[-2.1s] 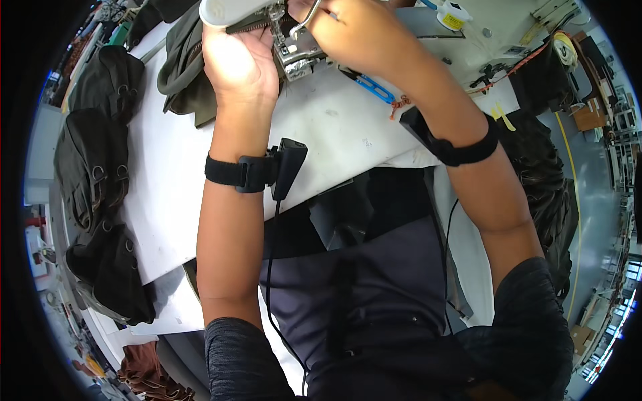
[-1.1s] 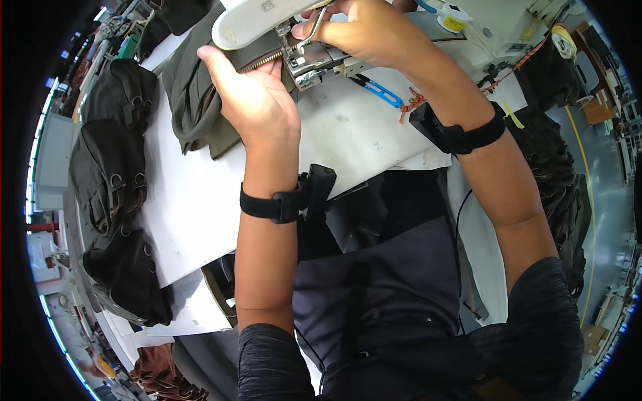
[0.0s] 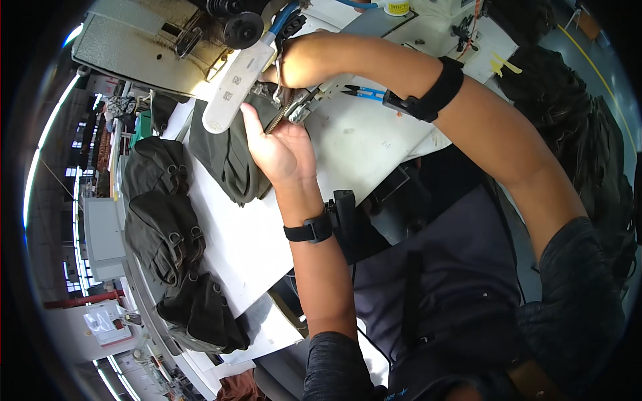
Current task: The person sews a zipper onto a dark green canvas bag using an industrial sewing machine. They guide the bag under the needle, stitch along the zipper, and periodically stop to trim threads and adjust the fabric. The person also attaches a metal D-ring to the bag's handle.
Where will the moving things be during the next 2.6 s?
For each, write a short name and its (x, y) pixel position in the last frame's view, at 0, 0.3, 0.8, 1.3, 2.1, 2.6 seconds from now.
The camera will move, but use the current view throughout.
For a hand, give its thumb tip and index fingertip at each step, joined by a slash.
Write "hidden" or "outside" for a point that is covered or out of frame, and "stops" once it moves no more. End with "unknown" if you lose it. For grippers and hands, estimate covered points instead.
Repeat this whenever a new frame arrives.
left hand: (239, 107)/(258, 77) (253, 106)/(266, 92) (255, 113)/(276, 113) (273, 121)/(287, 121) (277, 125)/(291, 124) (300, 132)/(283, 139)
right hand: (273, 84)/(271, 80) (263, 83)/(275, 62) (274, 80)/(283, 75) (279, 77)/(284, 66) (287, 84)/(285, 67) (281, 85)/(278, 69)

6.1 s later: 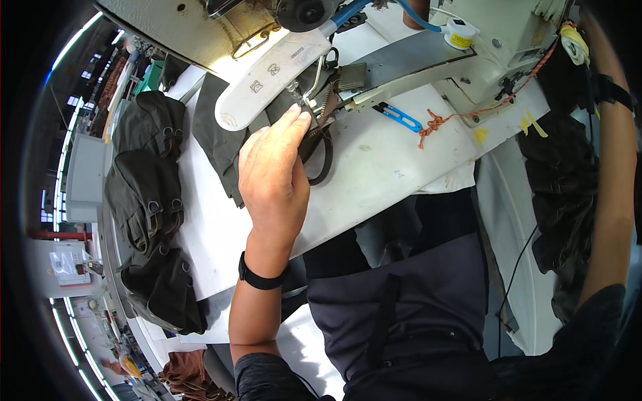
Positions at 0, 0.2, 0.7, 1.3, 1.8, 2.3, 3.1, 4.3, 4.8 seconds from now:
dark green canvas bag with zipper: (226, 145) (226, 144) (246, 141) (238, 134) (233, 139) (239, 137) (233, 139) (225, 146) (223, 141)
hinged metal sewing guide arm: (319, 76) (319, 76) (319, 76) (319, 76) (339, 60) (333, 68) stops
left hand: (283, 148)/(306, 117) (283, 146)/(309, 116) (287, 152)/(300, 120) (300, 135)/(305, 112) (302, 137)/(307, 114) (287, 146)/(299, 112) (298, 142)/(308, 119) (296, 140)/(311, 120) (299, 134)/(308, 120)

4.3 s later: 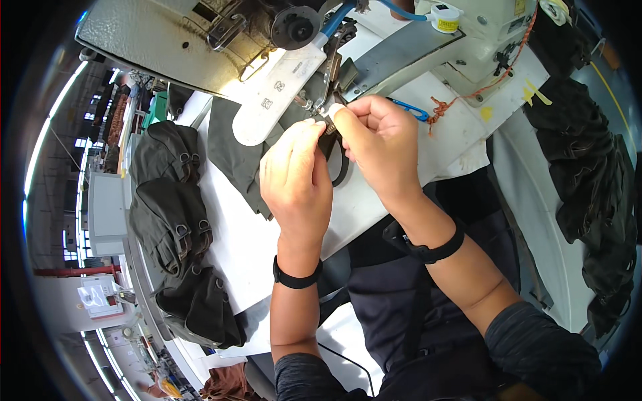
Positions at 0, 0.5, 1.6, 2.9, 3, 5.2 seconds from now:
dark green canvas bag with zipper: (244, 162) (241, 158) (238, 151) (236, 152) (235, 151) (238, 155)
left hand: (310, 147)/(321, 126) (312, 141)/(319, 127) (314, 137)/(315, 125) (309, 131)/(311, 124) (308, 130)/(311, 123) (302, 133)/(308, 121)
right hand: (335, 109)/(340, 124) (334, 104)/(344, 120) (323, 90)/(322, 102) stops

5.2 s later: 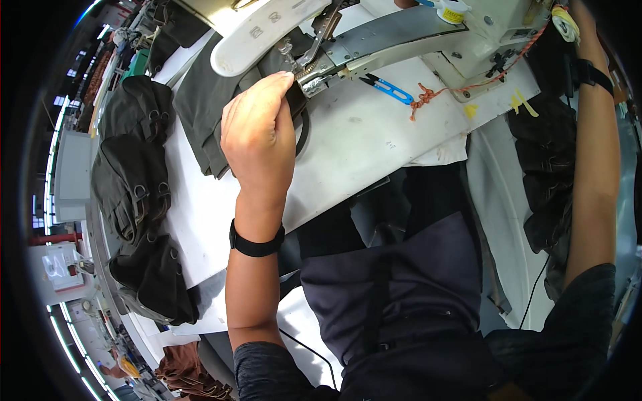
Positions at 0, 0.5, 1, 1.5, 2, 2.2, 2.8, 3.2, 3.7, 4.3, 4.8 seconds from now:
dark green canvas bag with zipper: (209, 108) (205, 109) (208, 102) (207, 117) (246, 132) (251, 128) (248, 156) (263, 184) (284, 191) (293, 192) (291, 195)
hinged metal sewing guide arm: (322, 36) (322, 36) (322, 36) (322, 36) (322, 36) (322, 36) (330, 28) (330, 28) (324, 13) (329, 29) (329, 29)
left hand: (280, 93)/(289, 81) (279, 95)/(290, 81) (286, 94)/(293, 77) (285, 106)/(287, 90) (262, 80)/(279, 59) (263, 68)/(292, 47) (266, 75)/(267, 70) (279, 86)/(269, 94) (276, 92)/(273, 97) (273, 93)/(269, 86) (275, 88)/(270, 87)

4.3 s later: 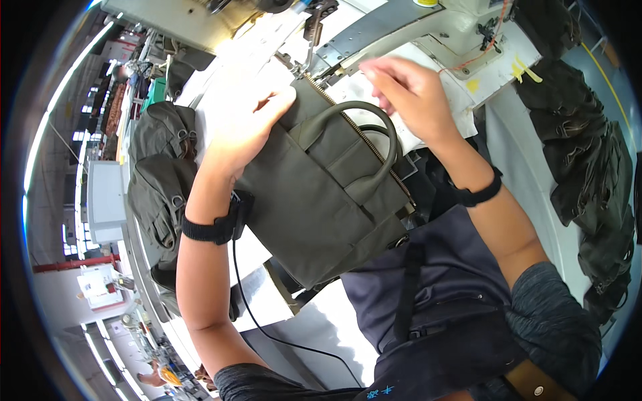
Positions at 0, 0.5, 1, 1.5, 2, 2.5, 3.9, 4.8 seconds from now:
dark green canvas bag with zipper: (316, 185) (312, 186) (312, 188) (317, 184) (306, 172) (315, 164) (304, 167) (305, 168)
left hand: (285, 101)/(281, 95) (285, 96)/(282, 96) (287, 96)/(290, 93) (294, 92)/(296, 98) (283, 78)/(283, 65) (290, 50)/(296, 52) (353, 187)/(361, 192) (352, 188)/(359, 191)
right hand: (371, 77)/(362, 80) (330, 124)/(330, 136) (331, 122)/(327, 129) (351, 146)/(356, 160) (331, 118)/(347, 141) (329, 99)/(353, 123) (360, 173)/(373, 192) (356, 170)/(366, 189)

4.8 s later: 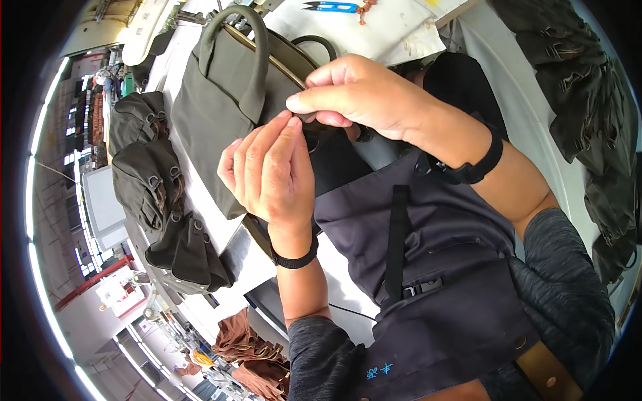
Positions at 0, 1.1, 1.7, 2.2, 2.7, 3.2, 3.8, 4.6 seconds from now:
dark green canvas bag with zipper: (233, 112) (230, 84) (221, 86) (216, 82) (209, 79) (198, 85) (178, 92) (182, 86)
left hand: (294, 124)/(295, 124) (287, 127)/(241, 87) (320, 123)/(261, 82) (308, 109)/(257, 70) (290, 87)/(242, 53) (277, 77)/(240, 47) (243, 57)/(220, 45) (226, 61)/(225, 45)
right hand: (287, 102)/(306, 121) (284, 98)/(309, 124) (295, 108)/(319, 134) (284, 85)/(300, 112) (262, 66)/(280, 91) (250, 56)/(267, 77) (231, 36)/(246, 56) (241, 30)/(240, 48)

